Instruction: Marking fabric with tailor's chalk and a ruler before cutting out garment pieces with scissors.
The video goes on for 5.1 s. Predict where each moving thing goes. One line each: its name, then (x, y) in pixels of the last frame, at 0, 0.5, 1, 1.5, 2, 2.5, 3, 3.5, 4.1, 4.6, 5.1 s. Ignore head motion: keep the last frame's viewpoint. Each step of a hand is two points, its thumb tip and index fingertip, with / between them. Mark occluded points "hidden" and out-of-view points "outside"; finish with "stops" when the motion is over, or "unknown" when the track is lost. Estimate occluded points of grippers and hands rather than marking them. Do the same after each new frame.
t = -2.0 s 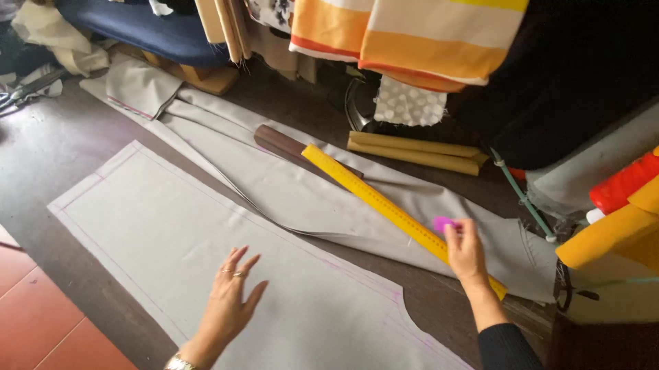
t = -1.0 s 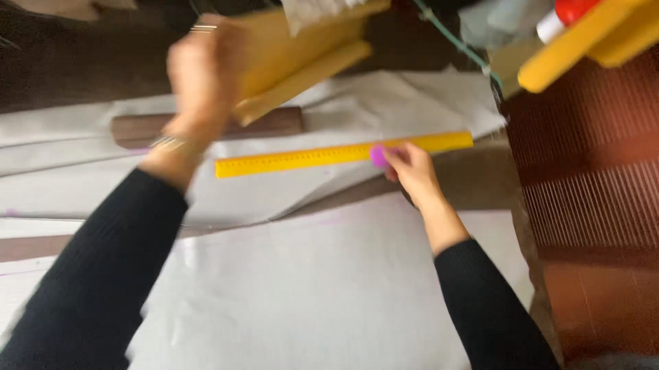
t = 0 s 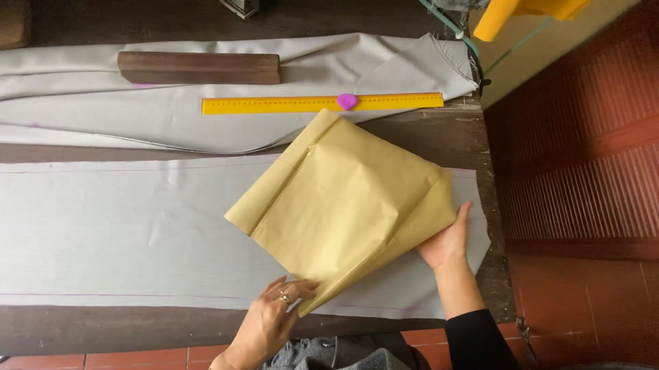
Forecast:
tan paper pattern piece: (342, 209) (346, 208) (353, 205) (328, 218) (213, 168) (25, 179) outside (112, 60) outside outside outside
tan paper trouser pattern with taped seam: hidden hidden hidden hidden outside outside outside outside outside outside (134, 269)
left hand: (303, 302)/(312, 298) (323, 345)/(327, 290) (286, 193)/(275, 188) (247, 218)/(248, 199) (116, 199)/(134, 160) outside outside outside outside outside (61, 260)/(47, 239)
right hand: (471, 201)/(422, 188) (407, 225)/(400, 211) (400, 208)/(399, 198) (417, 197)/(402, 183) (264, 179)/(265, 160) (226, 210)/(207, 199) (113, 161)/(123, 142) (119, 33)/(133, 18) outside (58, 163)/(51, 174) (251, 193)/(227, 199)

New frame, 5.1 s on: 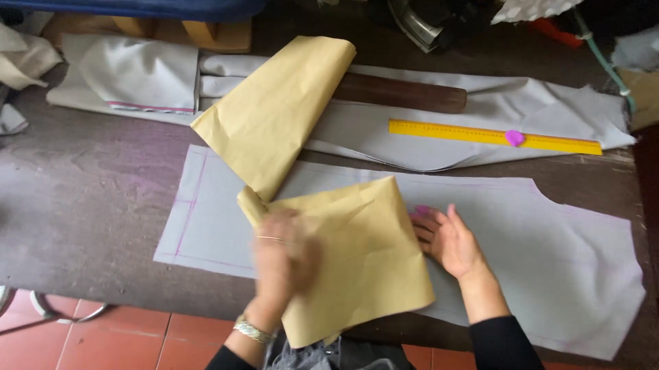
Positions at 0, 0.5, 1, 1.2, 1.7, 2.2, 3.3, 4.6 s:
tan paper pattern piece: (274, 111) (260, 80) stops
tan paper trouser pattern with taped seam: (345, 257) (334, 264) (379, 247) (393, 239) (428, 248) (436, 249) (423, 252) (456, 253)
left hand: (308, 240)/(300, 220) (251, 158)/(218, 131) (394, 222)/(382, 217) (440, 240)/(440, 226) (460, 250)/(459, 235) (396, 214)/(383, 203) (369, 207)/(376, 183) (554, 237)/(548, 205)
right hand: (452, 206)/(418, 208) (380, 247)/(382, 228) (451, 197)/(411, 196) (470, 191)/(419, 191) (562, 216)/(510, 202) (611, 250)/(587, 230) (606, 250)/(602, 244) (606, 242)/(609, 240)

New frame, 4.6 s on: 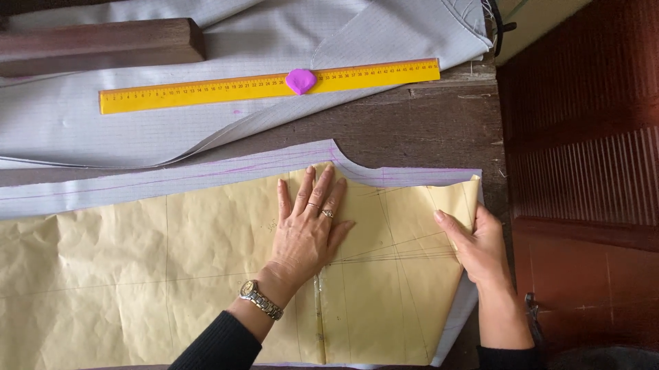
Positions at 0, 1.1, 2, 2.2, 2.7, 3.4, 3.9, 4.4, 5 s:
purple tailor's chalk: (301, 80) (301, 80) (301, 80) (301, 80) (301, 80) (301, 80) (302, 77) (325, 83) (369, 128)
tan paper trouser pattern with taped seam: (211, 275) (231, 266) (226, 267) (227, 266) (230, 259) (195, 259) stops
left hand: (353, 223)/(344, 179) (356, 223)/(358, 184) (357, 222)/(359, 183) (356, 222)/(359, 183) (358, 228)/(362, 185) (361, 234)/(370, 190) (362, 233)/(369, 193) (359, 239)/(363, 194) (358, 239)/(364, 196)
right hand: (432, 214)/(442, 207) (446, 205)/(456, 201) (446, 206)/(456, 202) (447, 207)/(456, 202) (446, 205)/(456, 202) (473, 162)/(491, 147) (295, 84)/(307, 71) (326, 78)/(310, 64) (369, 130)/(358, 111)

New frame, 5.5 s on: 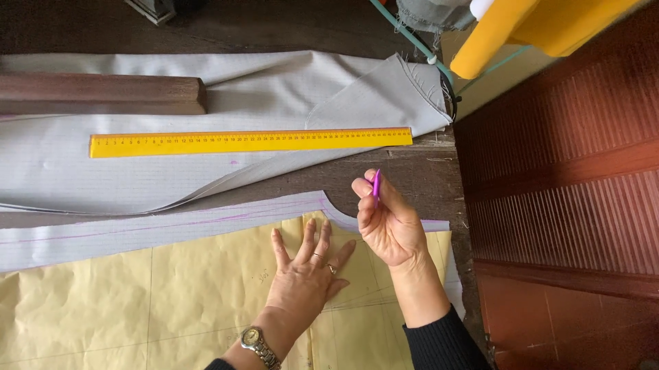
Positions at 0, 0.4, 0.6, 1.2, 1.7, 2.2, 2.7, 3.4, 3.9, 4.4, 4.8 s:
purple tailor's chalk: (377, 186) (375, 199) (366, 197) (339, 207) (337, 207) (337, 206) (341, 210) (350, 215) (345, 214) (354, 217) (352, 218)
left hand: (347, 283)/(353, 243) (348, 283)/(354, 243) (350, 282)/(356, 242) (353, 286)/(341, 235) (351, 285)/(343, 235) (351, 282)/(344, 233) (351, 283)/(344, 234) (350, 281)/(344, 233) (349, 280)/(346, 232) stops
right hand: (380, 185)/(370, 178) (374, 205)/(378, 192) (362, 203)/(362, 193) (337, 210)/(341, 203) (336, 208)/(336, 203) (334, 208)/(335, 204) (340, 213)/(339, 208) (348, 220)/(348, 217) (345, 220)/(346, 217) (354, 221)/(356, 220) (352, 221)/(355, 220)

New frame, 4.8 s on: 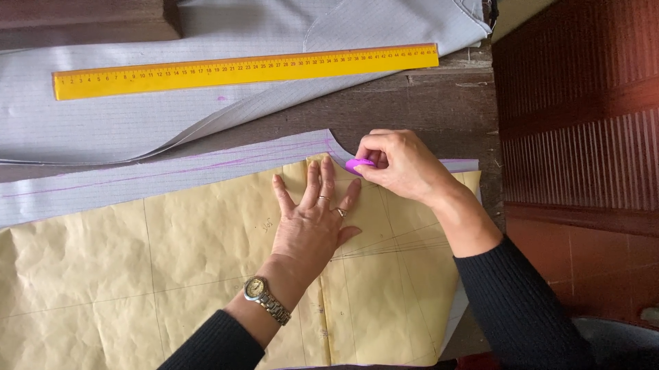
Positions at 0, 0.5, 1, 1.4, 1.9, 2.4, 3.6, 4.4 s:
purple tailor's chalk: (359, 165) (370, 168) (368, 168) (379, 167) (373, 169) (384, 170) (368, 168) (424, 161)
left hand: (357, 233)/(360, 183) (356, 234)/(367, 184) (356, 233)/(370, 184) stops
right hand: (359, 169)/(363, 168) (369, 170)/(371, 170) (369, 169)/(372, 172) (380, 170)/(381, 170) (374, 173)/(377, 173) (383, 173)/(388, 173) (368, 171)/(373, 172) (424, 167)/(426, 164)

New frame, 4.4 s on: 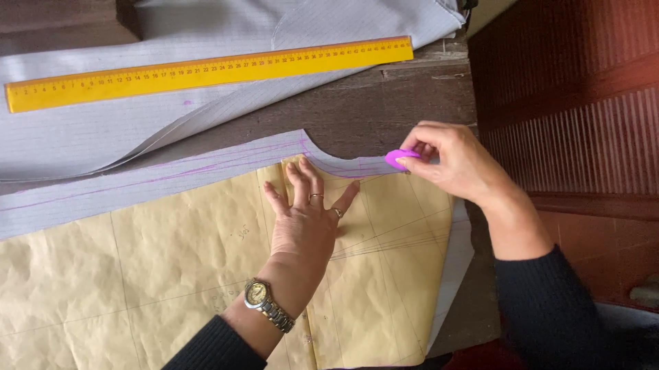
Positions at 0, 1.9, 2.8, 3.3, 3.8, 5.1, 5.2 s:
purple tailor's chalk: (402, 158) (399, 233) (217, 212) outside outside outside outside
right hand: (402, 164)/(403, 161) (395, 234)/(405, 230) (217, 216)/(225, 218) outside outside outside outside

